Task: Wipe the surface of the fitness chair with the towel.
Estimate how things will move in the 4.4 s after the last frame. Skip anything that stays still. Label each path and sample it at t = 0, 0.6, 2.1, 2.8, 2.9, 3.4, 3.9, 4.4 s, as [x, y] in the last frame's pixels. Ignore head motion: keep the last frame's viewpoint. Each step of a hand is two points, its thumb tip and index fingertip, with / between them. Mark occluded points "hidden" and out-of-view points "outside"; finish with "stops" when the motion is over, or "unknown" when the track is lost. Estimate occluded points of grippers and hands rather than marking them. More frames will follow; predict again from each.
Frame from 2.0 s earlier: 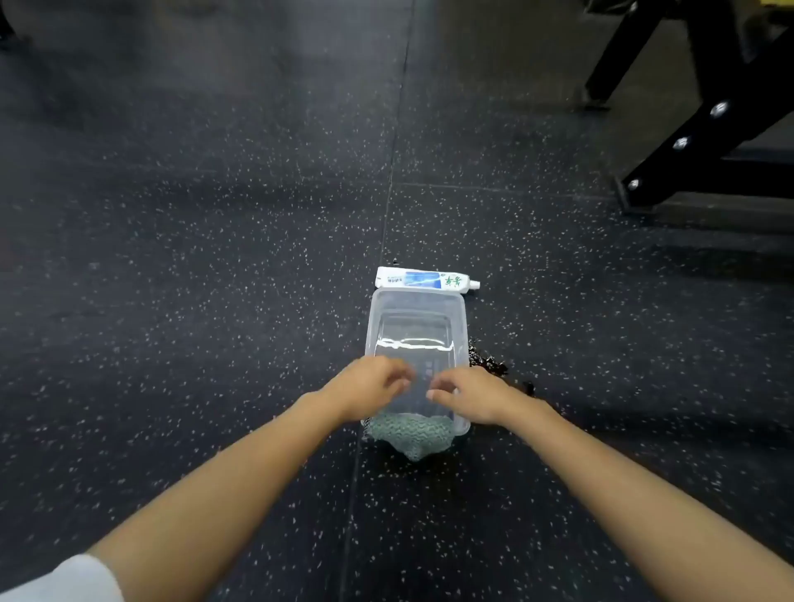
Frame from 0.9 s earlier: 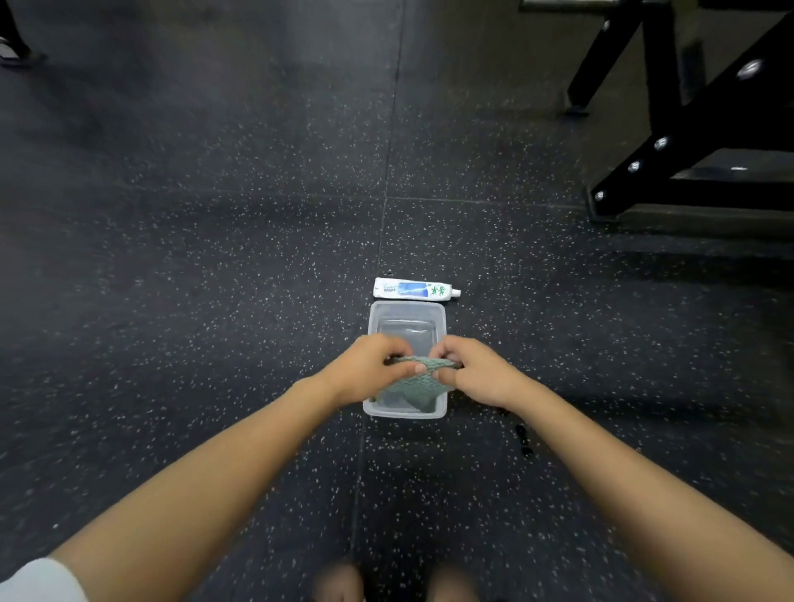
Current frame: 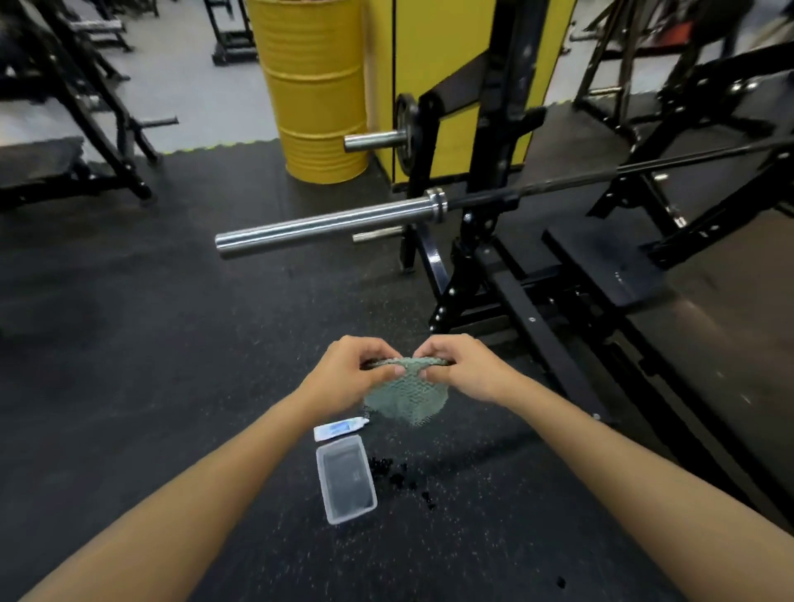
light green knitted towel: [407, 391] [693, 347] [740, 196] [628, 224] [617, 226] [589, 230] [576, 231] [594, 225]
left hand: [401, 370]/[404, 369] [665, 319]/[668, 316] [712, 201]/[713, 194] [610, 222]/[613, 218] [600, 223]/[605, 220] [575, 221]/[578, 218] [563, 233]/[558, 222] [566, 234]/[563, 222]
right hand: [419, 376]/[414, 368] [690, 334]/[696, 324] [730, 199]/[737, 186] [622, 221]/[624, 215] [612, 223]/[611, 220] [583, 220]/[584, 218] [569, 231]/[563, 222] [586, 226]/[582, 217]

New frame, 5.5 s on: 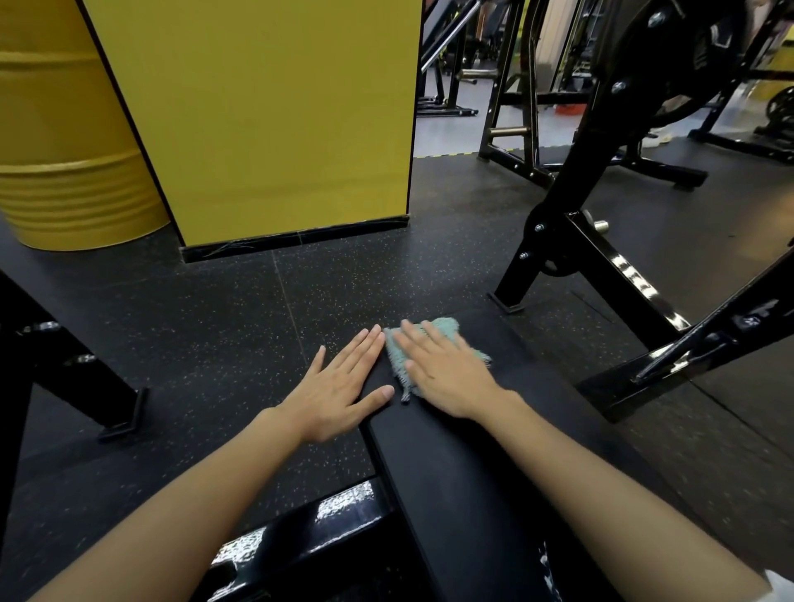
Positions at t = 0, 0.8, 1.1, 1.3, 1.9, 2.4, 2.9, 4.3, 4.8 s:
light green knitted towel: [429, 355] [440, 364] [418, 417] [410, 408] [440, 461] [520, 381] [507, 403] [496, 456] [530, 447]
left hand: [392, 388]/[384, 331] [391, 386]/[385, 332] [389, 383]/[386, 334] [386, 379]/[383, 334] [383, 358]/[395, 340] [398, 371]/[408, 338] [400, 373]/[411, 339] [420, 394]/[440, 364] [426, 399]/[442, 364]
right hand: [410, 358]/[398, 324] [413, 369]/[403, 334] [395, 440]/[372, 394] [377, 417]/[364, 379] [421, 477]/[393, 419] [492, 380]/[487, 344] [490, 408]/[472, 365] [472, 463]/[454, 402] [504, 444]/[491, 398]

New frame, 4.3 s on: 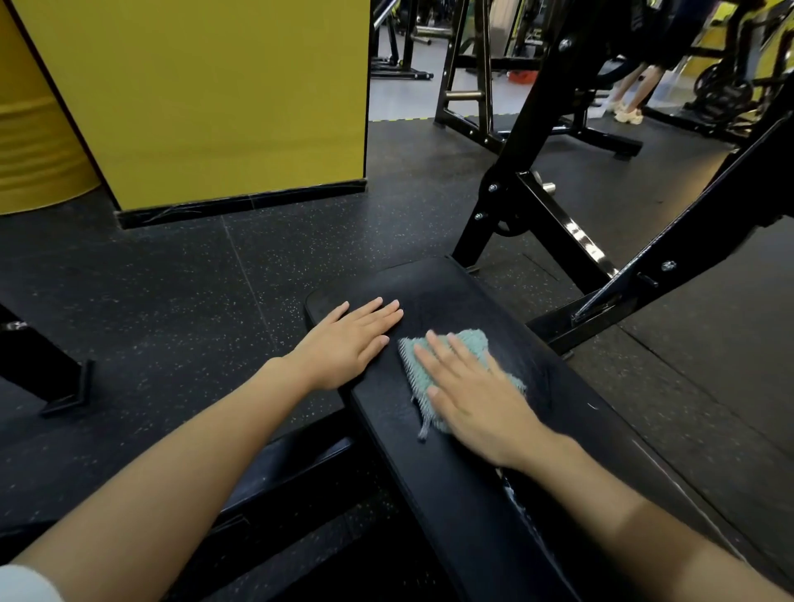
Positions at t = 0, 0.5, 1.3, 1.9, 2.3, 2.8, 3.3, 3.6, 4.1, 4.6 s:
light green knitted towel: [454, 377] [484, 370] [501, 382] [444, 430] [543, 398] [554, 451] [569, 411] [610, 457] [580, 424] [609, 453]
left hand: [384, 333]/[402, 306] [390, 336]/[404, 306] [397, 347]/[400, 314] [401, 351]/[403, 322] [429, 386]/[438, 349] [459, 398]/[467, 360] [464, 399]/[464, 363] [473, 406]/[479, 368] [487, 405]/[501, 375] [486, 402]/[504, 375]
right hand: [433, 382]/[416, 336] [461, 368]/[449, 331] [488, 382]/[460, 338] [424, 451]/[408, 407] [521, 400]/[514, 363] [536, 433]/[516, 409] [543, 403]/[541, 373] [579, 442]/[584, 414] [555, 411]/[570, 384] [578, 427]/[605, 406]

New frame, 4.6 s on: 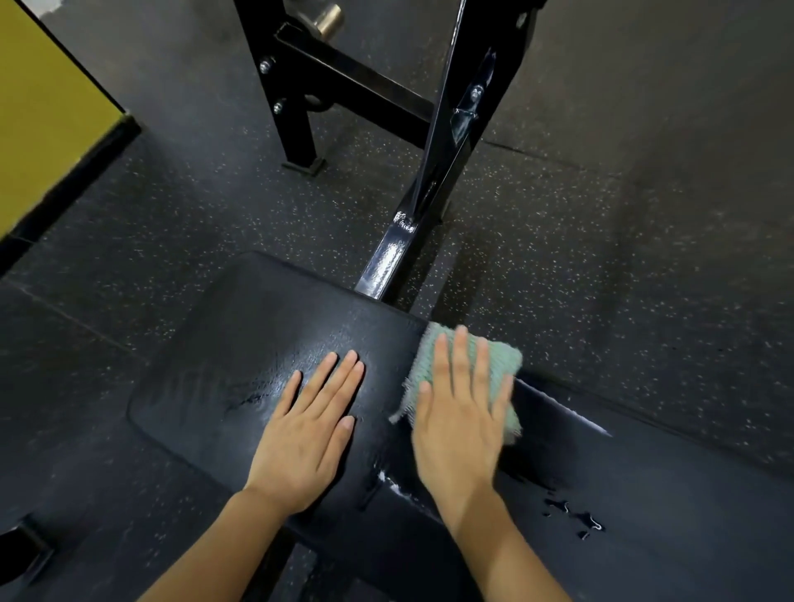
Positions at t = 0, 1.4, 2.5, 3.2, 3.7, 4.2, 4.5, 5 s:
light green knitted towel: [463, 385] [540, 423] [430, 442] [405, 463] [403, 519] [398, 473] [388, 543] [419, 476]
right hand: [430, 381]/[450, 337] [505, 419]/[525, 372] [404, 451]/[399, 397] [378, 481]/[368, 424] [369, 552]/[370, 480] [361, 487]/[369, 422] [351, 566]/[351, 492] [388, 480]/[400, 419]

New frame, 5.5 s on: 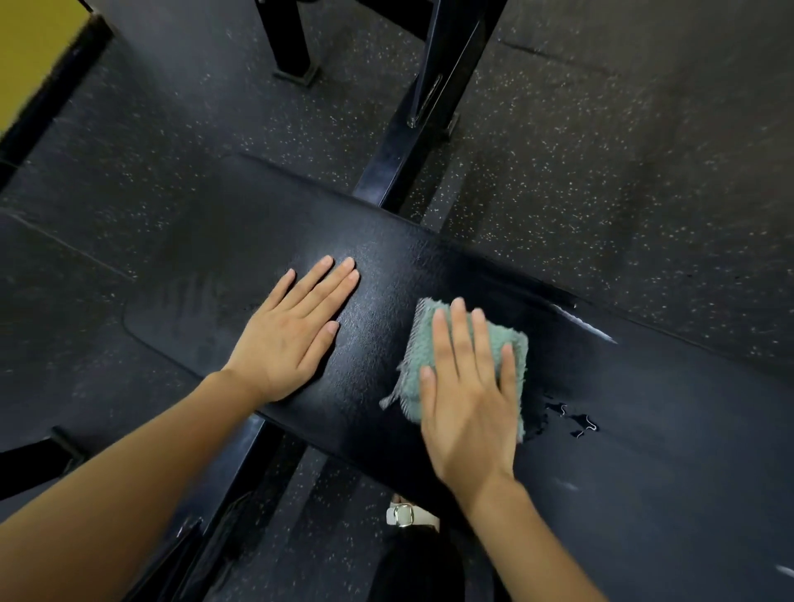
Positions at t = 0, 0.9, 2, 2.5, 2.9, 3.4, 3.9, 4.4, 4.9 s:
light green knitted towel: [464, 369] [514, 385] [534, 323] [645, 379] [539, 329] [624, 365] [612, 364] [574, 358] [649, 415]
left hand: [333, 318]/[350, 273] [389, 321]/[400, 271] [459, 328]/[478, 281] stops
right hand: [434, 367]/[447, 314] [483, 381]/[496, 328] [502, 313]/[522, 260] [612, 359]/[643, 315] [511, 319]/[523, 270] [593, 345]/[622, 302] [585, 358]/[599, 306] [539, 344]/[564, 296] [620, 403]/[644, 354]

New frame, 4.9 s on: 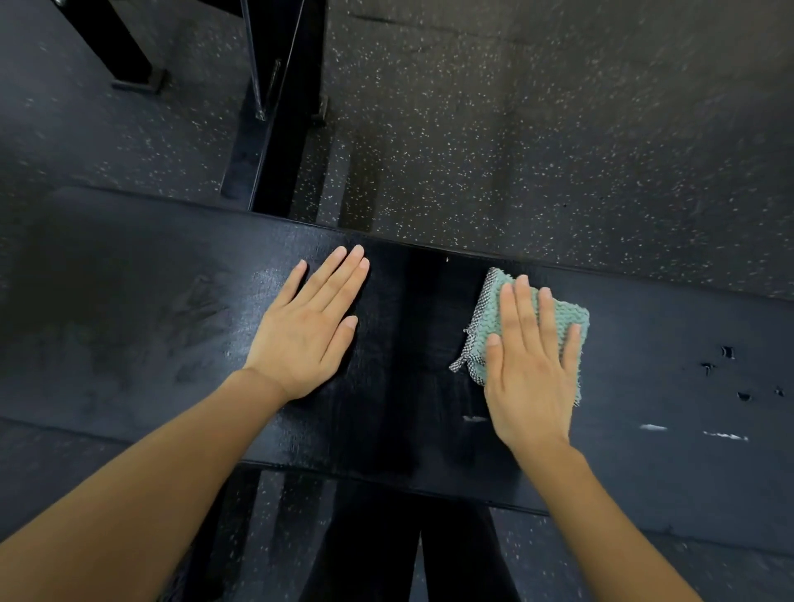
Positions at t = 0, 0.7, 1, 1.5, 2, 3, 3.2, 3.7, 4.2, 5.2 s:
light green knitted towel: [526, 338] [493, 371] [508, 385] [460, 403] [402, 414] [436, 434] [535, 429] [502, 382] [665, 356] [671, 323]
left hand: [350, 311]/[359, 261] [348, 332]/[364, 282] [347, 332]/[363, 282] [347, 333]/[364, 283] [348, 333]/[365, 283] [349, 333]/[363, 282] [364, 339]/[376, 288] [424, 352]/[435, 299] [495, 350]/[506, 299] [515, 354]/[523, 303]
right hand: [502, 335]/[513, 286] [468, 376]/[475, 322] [476, 378]/[501, 331] [434, 412]/[439, 355] [367, 415]/[387, 361] [409, 445]/[407, 388] [510, 434]/[510, 380] [473, 387]/[475, 333] [640, 351]/[646, 302] [645, 314]/[651, 265]

